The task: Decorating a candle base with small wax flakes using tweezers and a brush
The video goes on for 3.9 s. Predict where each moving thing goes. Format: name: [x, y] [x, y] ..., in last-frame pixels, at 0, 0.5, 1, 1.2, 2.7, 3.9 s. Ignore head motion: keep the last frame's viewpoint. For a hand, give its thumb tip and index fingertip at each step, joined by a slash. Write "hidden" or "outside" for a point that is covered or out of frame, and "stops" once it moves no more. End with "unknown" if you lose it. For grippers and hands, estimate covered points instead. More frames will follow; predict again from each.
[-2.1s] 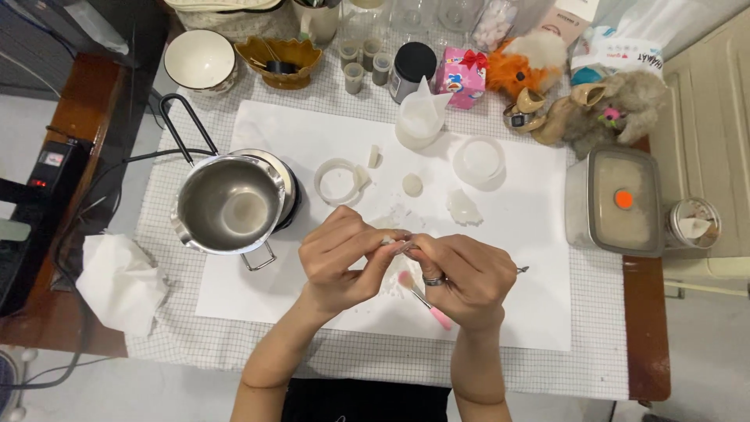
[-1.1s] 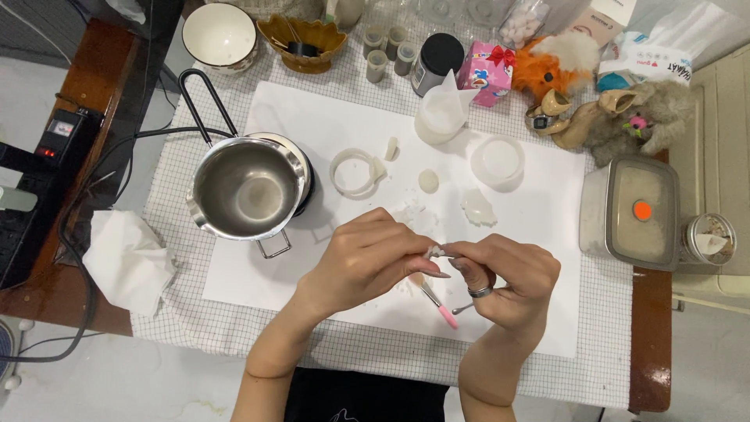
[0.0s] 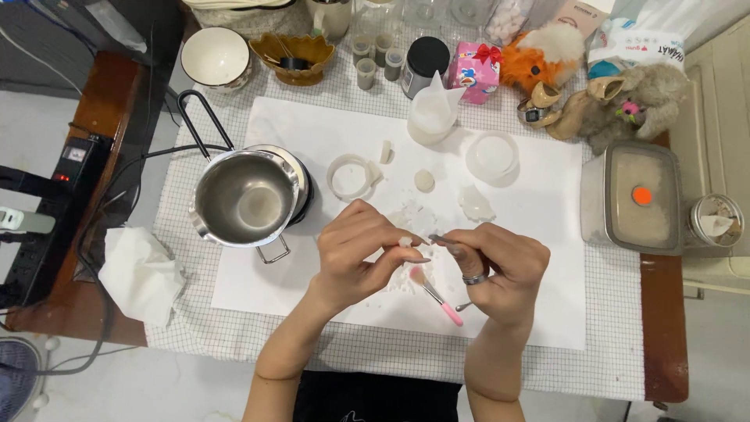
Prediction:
long metal sculpting tool with pointed blade: [437, 239] [427, 250] [419, 258] [416, 261] [420, 254] [435, 229]
small white wax flake: [405, 243] [418, 248] [409, 255] [405, 259] [405, 247] hidden
left hand: [426, 248]/[417, 247] [428, 253]/[419, 244] [421, 260]/[410, 258] [416, 264]/[405, 263] [416, 259]/[422, 222] [408, 227]/[417, 204]
right hand: [446, 238]/[440, 245] [435, 250]/[432, 258] [429, 256]/[425, 259] [426, 260]/[424, 260] [424, 252]/[418, 256] [441, 228]/[441, 222]

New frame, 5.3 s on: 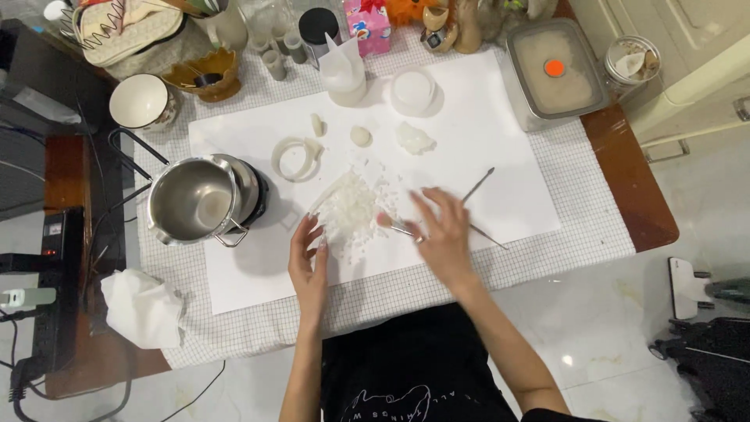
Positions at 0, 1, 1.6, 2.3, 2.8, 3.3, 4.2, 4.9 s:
long metal sculpting tool with pointed blade: [483, 234] [426, 211] [440, 215] hidden hidden [491, 141] [412, 169] [379, 200]
left hand: [327, 240]/[310, 215] [309, 261]/[304, 247] [342, 249]/[348, 236] [347, 198]/[342, 188] [348, 191]/[359, 181] [329, 154]/[331, 133] [322, 163]/[315, 153] [305, 176]/[310, 168]
right hand: [401, 226]/[408, 201] [427, 219]/[427, 200] [448, 221]/[449, 215] [564, 134]/[547, 132] [663, 190]/[610, 194] [478, 128]/[491, 105] [385, 154]/[383, 155] [356, 189]/[351, 192]

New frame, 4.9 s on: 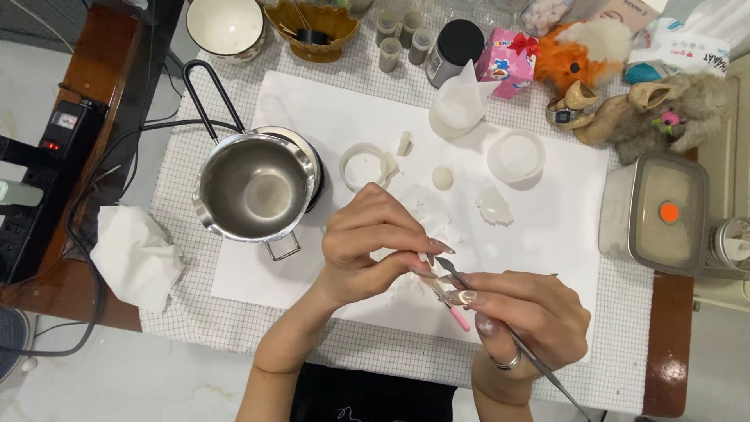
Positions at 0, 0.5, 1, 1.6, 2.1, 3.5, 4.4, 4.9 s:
long metal sculpting tool with pointed blade: [516, 341] [506, 349] [501, 367] [460, 317] [461, 323] [464, 322] [464, 303] [535, 366]
small white wax flake: [423, 257] [423, 277] [417, 265] [420, 261] [421, 275] [424, 274] [435, 271] hidden
left hand: [434, 261]/[438, 248] [433, 283]/[443, 274] [412, 272]/[434, 279] [418, 267]/[438, 274] [426, 280]/[438, 277] [421, 274]/[447, 270] [433, 269]/[432, 280] [454, 261]/[431, 284]
right hand: [490, 309]/[472, 298] [479, 342]/[462, 316] [454, 334]/[448, 321] [446, 325]/[437, 316] [477, 336]/[439, 324] [464, 336]/[446, 322] [483, 327]/[455, 315] [480, 310]/[463, 304]

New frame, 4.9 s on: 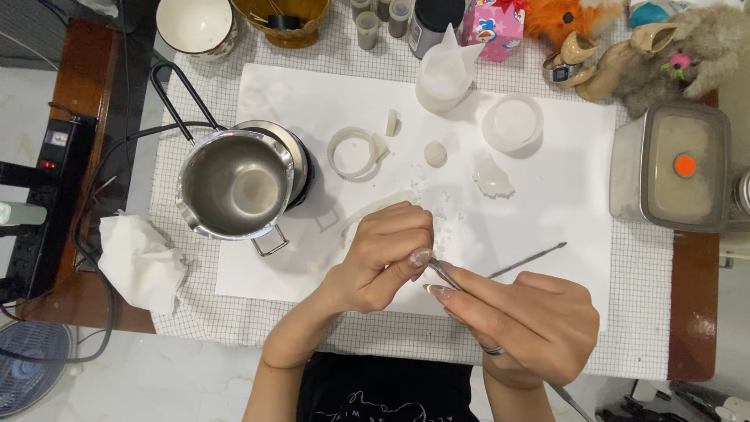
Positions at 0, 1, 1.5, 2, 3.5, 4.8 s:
long metal sculpting tool with pointed blade: [516, 352] [594, 262] [573, 249] [559, 210] [522, 170] [493, 159]
left hand: [424, 248]/[409, 272] [464, 225]/[441, 231] [429, 210]/[440, 221] [448, 238]/[437, 240] [433, 236]/[419, 212] [373, 165]/[377, 142]
right hand: [456, 297]/[442, 291] [499, 231]/[475, 252] [480, 224]/[454, 244] [489, 220]/[473, 249] [521, 168]/[509, 168] [474, 165]/[486, 157]

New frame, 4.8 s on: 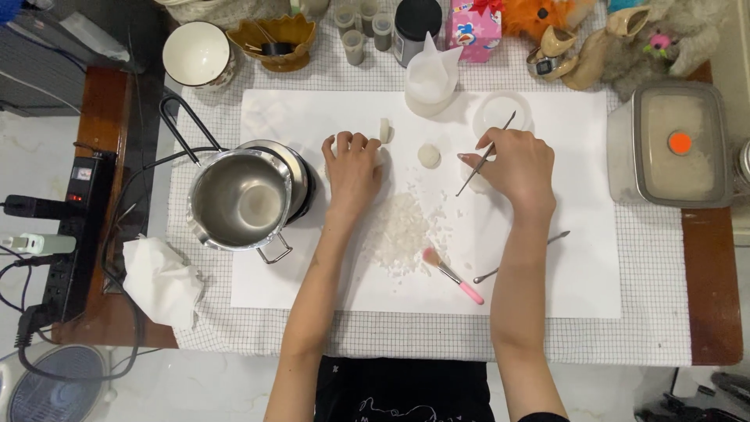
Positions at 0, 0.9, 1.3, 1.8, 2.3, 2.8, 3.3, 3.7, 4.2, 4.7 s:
long metal sculpting tool with pointed blade: [486, 154] [517, 209] [531, 226] [526, 217] [506, 199] [525, 202] [517, 209] [507, 216] [598, 162] [541, 254]
angular white wax chunk: hidden [391, 210] [386, 224] [410, 219] [408, 200] [406, 183] stops
flat white wax wedge: [384, 130] [384, 130] [384, 130] [384, 130] [384, 130] [390, 138] [396, 145] [401, 155] [407, 147] [361, 195]
left hand: [374, 171]/[375, 149] [381, 210]/[399, 191] [372, 229]/[400, 210] [419, 223]/[414, 193] [402, 169]/[391, 162] [386, 129]/[377, 126] [394, 158]/[395, 139] [396, 165]/[397, 147] [408, 156]/[412, 129] [333, 163]/[380, 182]
right hand: [469, 161]/[480, 152] [477, 175]/[456, 178] [493, 193]/[467, 179] [491, 178]/[469, 163] [464, 159]/[445, 153] [486, 161]/[466, 148] [479, 170]/[467, 152] [466, 172]/[459, 152] [553, 172]/[513, 179] [459, 228]/[457, 226]

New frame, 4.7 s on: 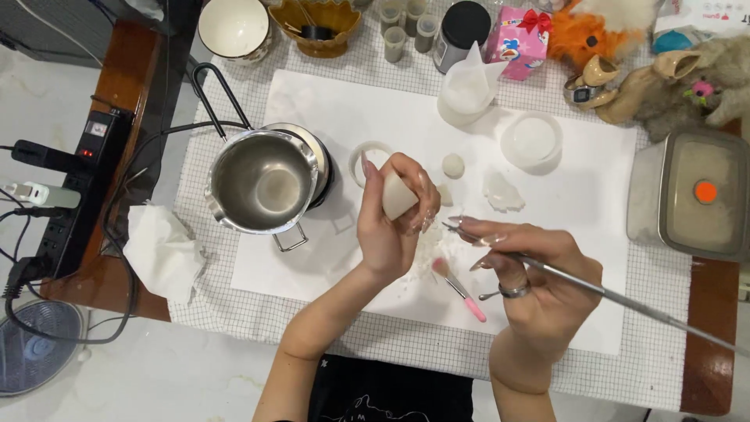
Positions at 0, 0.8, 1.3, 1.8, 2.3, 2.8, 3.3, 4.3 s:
long metal sculpting tool with pointed blade: [586, 286] [553, 305] [546, 307] [553, 317] [552, 321] [556, 311] [557, 312] [568, 313]
flat white wax wedge: [398, 196] [400, 210] [410, 226] [411, 236] [415, 237] [418, 229] [421, 228] [426, 227]
left hand: [375, 159]/[419, 185] [409, 187]/[443, 244] [402, 203]/[455, 257] [405, 207]/[463, 266] [417, 209]/[456, 267] [427, 207]/[460, 262] [424, 207]/[455, 264] [422, 210]/[449, 262]
right hand: [501, 246]/[496, 242] [486, 280]/[482, 270] [486, 294]/[483, 283] [492, 310]/[489, 293] [482, 303]/[478, 294] [486, 271]/[479, 279] [489, 287]/[482, 282] [497, 268]/[491, 269]

